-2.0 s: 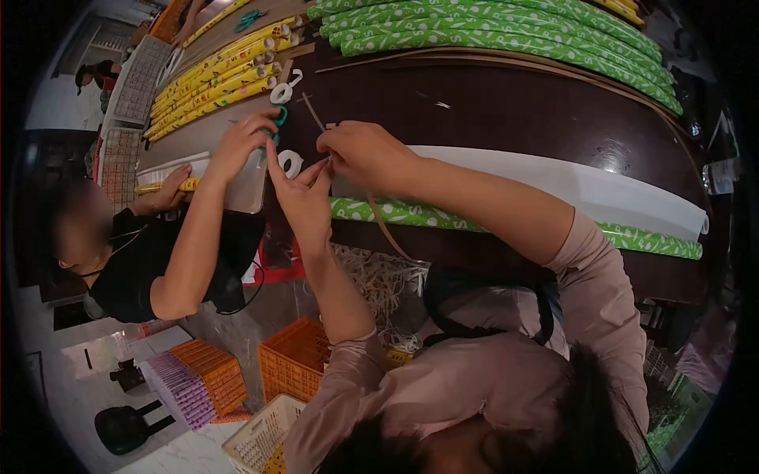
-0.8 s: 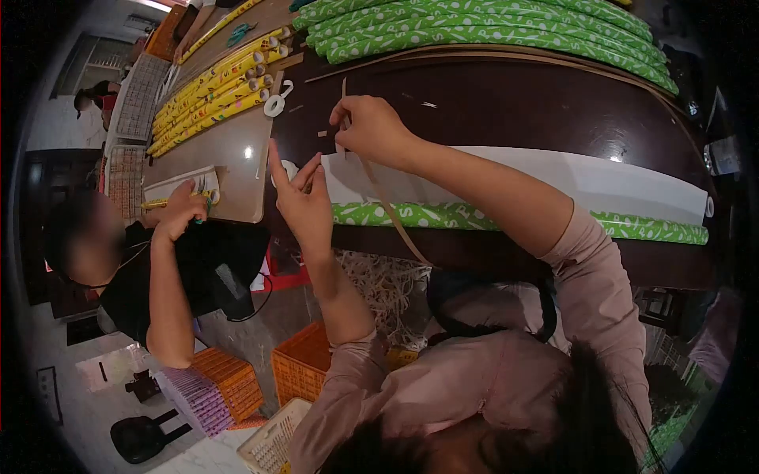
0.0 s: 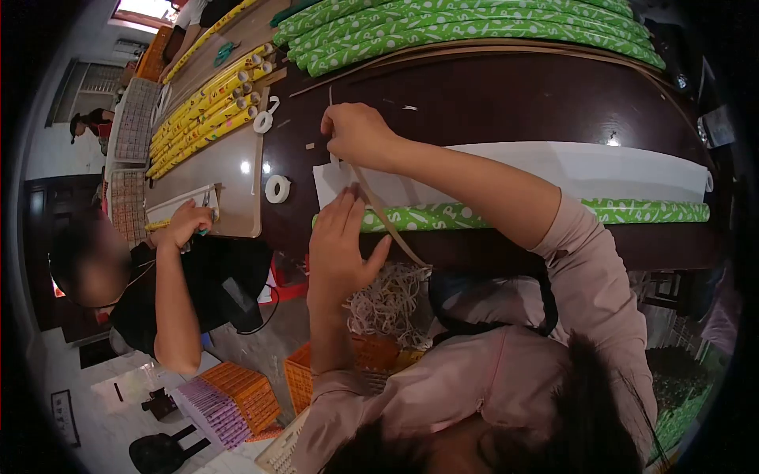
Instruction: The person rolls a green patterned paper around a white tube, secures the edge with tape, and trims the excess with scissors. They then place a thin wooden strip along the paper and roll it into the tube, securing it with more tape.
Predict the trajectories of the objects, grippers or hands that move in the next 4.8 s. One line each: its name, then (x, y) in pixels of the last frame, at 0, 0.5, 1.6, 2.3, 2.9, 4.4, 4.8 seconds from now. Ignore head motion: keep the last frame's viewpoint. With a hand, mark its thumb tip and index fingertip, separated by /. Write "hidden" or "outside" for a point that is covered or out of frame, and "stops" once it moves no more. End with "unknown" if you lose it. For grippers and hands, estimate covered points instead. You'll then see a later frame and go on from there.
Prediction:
green patterned paper roll: (480, 216) (519, 214) (590, 212) (613, 210) (620, 209) (636, 219) (625, 220)
thin brown wooden strip: (413, 255) (584, 239) (637, 201) (676, 265) hidden (705, 259) (667, 242)
white tape backing strip: (331, 97) (572, 111) (602, 175) (652, 173) hidden hidden hidden
left hand: (378, 233)/(364, 199) (372, 235)/(366, 197) (546, 237)/(560, 195) (553, 219)/(564, 194) (553, 217)/(563, 193) (522, 232)/(534, 203) (529, 230)/(545, 198)
right hand: (336, 143)/(332, 133) (655, 84)/(656, 65) (614, 235)/(624, 212) (654, 185)/(659, 175) unknown

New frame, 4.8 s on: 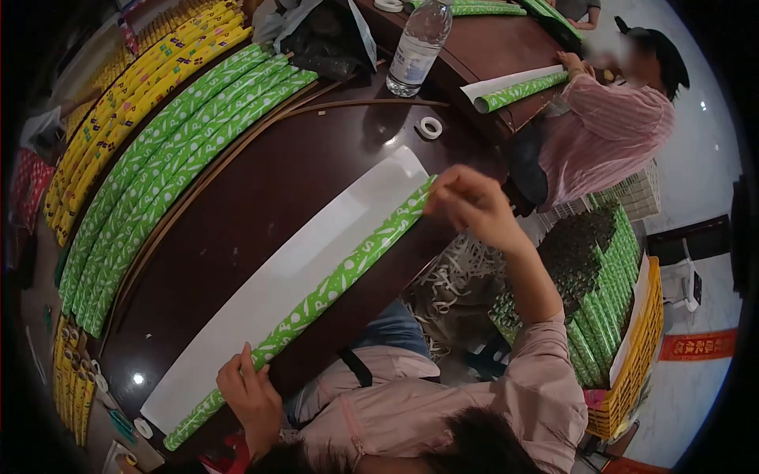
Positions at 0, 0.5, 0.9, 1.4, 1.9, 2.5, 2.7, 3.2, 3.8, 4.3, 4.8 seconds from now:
green patterned paper roll: (320, 299) (251, 357) (234, 374) (236, 369) (245, 352) (276, 334) (282, 338) (309, 304) (339, 304) (345, 328) (341, 321)
thin brown wooden strip: (377, 275) (249, 356) (289, 393) (294, 390) (320, 358) (326, 357) (333, 362) (338, 353) hidden hidden hidden
teal-handled scissors: (119, 421) (119, 421) (119, 421) (119, 421) (119, 421) (119, 419) (129, 403) (358, 174) (460, 131) (454, 138) (449, 143)
left hand: (262, 369)/(246, 345) (288, 369)/(248, 340) (284, 373)/(271, 352) (279, 361)/(268, 351) (288, 355)/(287, 347) (301, 385)/(302, 373) (287, 376)/(289, 366) (264, 352)/(257, 327) (259, 362)/(247, 343) (257, 383)/(244, 364) (260, 372)/(249, 353)
right hand: (441, 193)/(434, 195) (275, 373)/(264, 373) (245, 403)/(237, 409) (259, 386)/(248, 390) (133, 455)/(127, 445) (130, 410)/(122, 406) (113, 406)/(109, 397) (405, 216)/(352, 187) (505, 140)/(470, 165) (494, 131)/(478, 167) (486, 135)/(471, 171)

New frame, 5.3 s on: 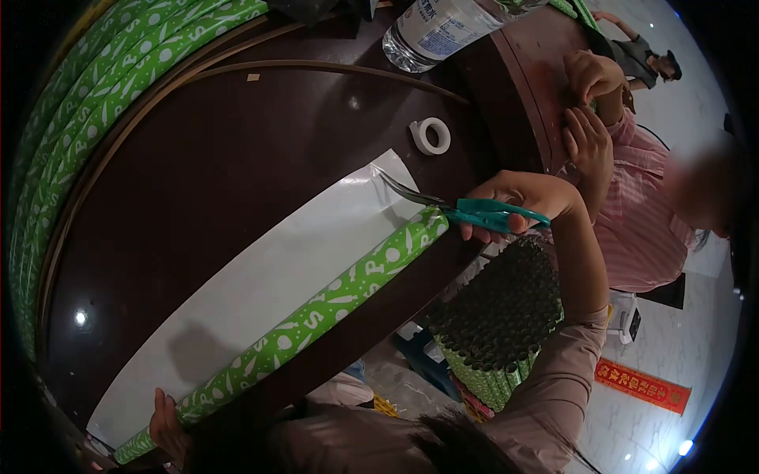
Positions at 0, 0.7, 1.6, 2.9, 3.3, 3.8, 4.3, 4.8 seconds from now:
green patterned paper roll: (263, 358) (262, 359) (258, 358) (163, 437) (183, 444) (178, 447) (158, 434) (143, 462)
thin brown wooden strip: hidden hidden hidden (240, 444) (243, 438) (229, 456) (154, 473) (154, 472)
teal-handled scissors: (458, 209) (449, 204) (441, 196) hidden hidden hidden hidden hidden
left hand: (189, 429)/(166, 395) (184, 421)/(162, 393) (188, 420)/(164, 391) (208, 426)/(178, 409) (189, 417)/(173, 406) (203, 422)/(174, 412) (202, 423)/(174, 407) (151, 452)/(114, 435)
right hand: (525, 231)/(469, 236) (498, 228)/(468, 233) (470, 218)/(459, 227) unknown

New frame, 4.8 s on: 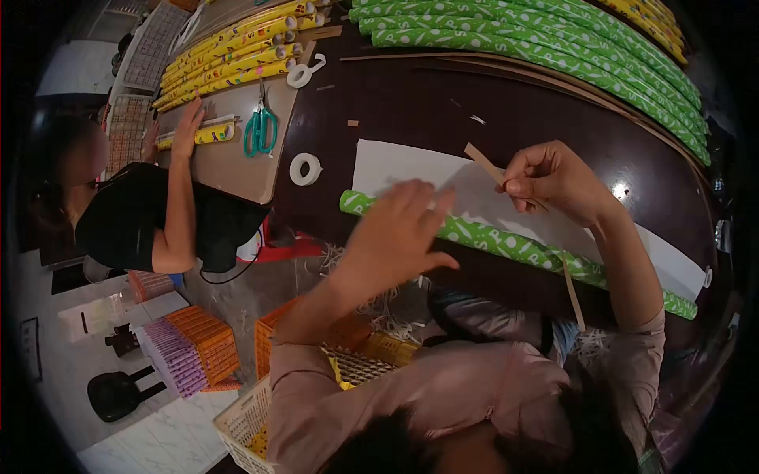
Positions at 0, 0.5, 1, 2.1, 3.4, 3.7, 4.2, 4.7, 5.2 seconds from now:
green patterned paper roll: (522, 250) (506, 246) (488, 238) (598, 252) (499, 214) (497, 214) (503, 217) (509, 218) (517, 223)
thin brown wooden strip: (566, 270) (529, 249) (506, 242) (553, 295) (502, 247) (502, 250) (501, 249) (503, 250) (514, 253)
left hand: (446, 251)/(448, 193) (384, 227)/(392, 188) (385, 227)/(394, 187) (385, 198)/(398, 177) (397, 207)/(407, 178) (394, 206)/(405, 179) (390, 208)/(407, 178) (390, 206)/(410, 178) (396, 207)/(409, 179)
right hand: (505, 183)/(502, 189) (441, 168)/(444, 174) (395, 151)/(401, 154) (465, 167)/(457, 171) (396, 155)/(400, 157) (398, 159)/(400, 159) (395, 165)/(405, 158) (397, 164)/(402, 145) (440, 190)/(442, 165)

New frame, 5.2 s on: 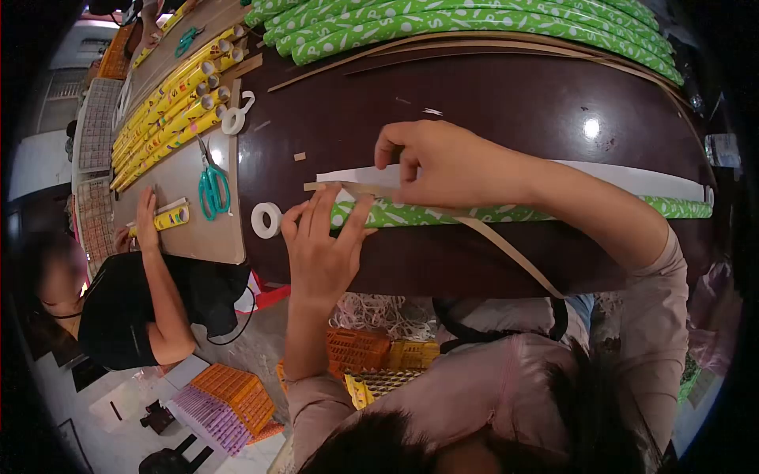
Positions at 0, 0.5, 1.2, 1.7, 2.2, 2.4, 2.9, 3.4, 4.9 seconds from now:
green patterned paper roll: (492, 212) (536, 207) (564, 202) (557, 200) (581, 203) (580, 207) (591, 205) (630, 208) (630, 216)
thin brown wooden strip: (498, 242) (543, 175) (584, 175) (574, 174) (589, 176) (576, 176) (603, 179) (629, 180) (643, 190)
left hand: (363, 229)/(366, 197) (357, 230)/(365, 195) (350, 227)/(364, 193) (356, 226)/(368, 192) (473, 219)/(463, 171) (535, 225)/(530, 177) (495, 206)/(480, 172) (599, 218)/(614, 188) (591, 230)/(602, 198)
right hand: (397, 204)/(394, 173) (611, 183)/(608, 159) (626, 178)/(633, 159) (622, 176)/(631, 158) (625, 178)/(633, 157) (624, 177)/(632, 157) (628, 177)/(637, 157) (625, 181)/(636, 159) (703, 197)/(702, 197)

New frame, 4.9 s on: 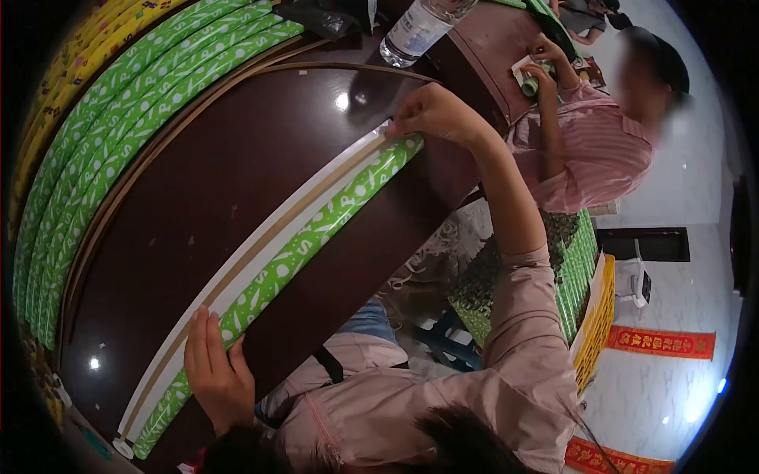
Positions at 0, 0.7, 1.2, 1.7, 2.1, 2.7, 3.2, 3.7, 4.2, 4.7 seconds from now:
green patterned paper roll: (275, 275) (273, 276) (276, 277) (280, 272) (255, 302) (201, 370) (242, 326) (260, 324) (293, 295) (247, 333)
thin brown wooden strip: (251, 254) (252, 252) (255, 252) (255, 253) (230, 282) (179, 342) (225, 312) (248, 311) (279, 273) (232, 318)
left hand: (231, 341)/(212, 314) (228, 340)/(209, 311) (230, 341)/(212, 313) (233, 339)/(212, 315) (237, 341)/(216, 318) (234, 350)/(219, 339) (243, 340)/(221, 328) (246, 346)/(227, 336) (241, 356)/(225, 338) (234, 348)/(213, 333)
right hand: (391, 130)/(396, 128) (383, 135)/(392, 127) (383, 134)/(394, 127) (404, 121)/(420, 105) (334, 156)/(331, 128) (259, 267)/(251, 256) (262, 281)/(243, 268) (285, 334)/(246, 302) (278, 318)/(275, 308) (270, 310)/(263, 305)

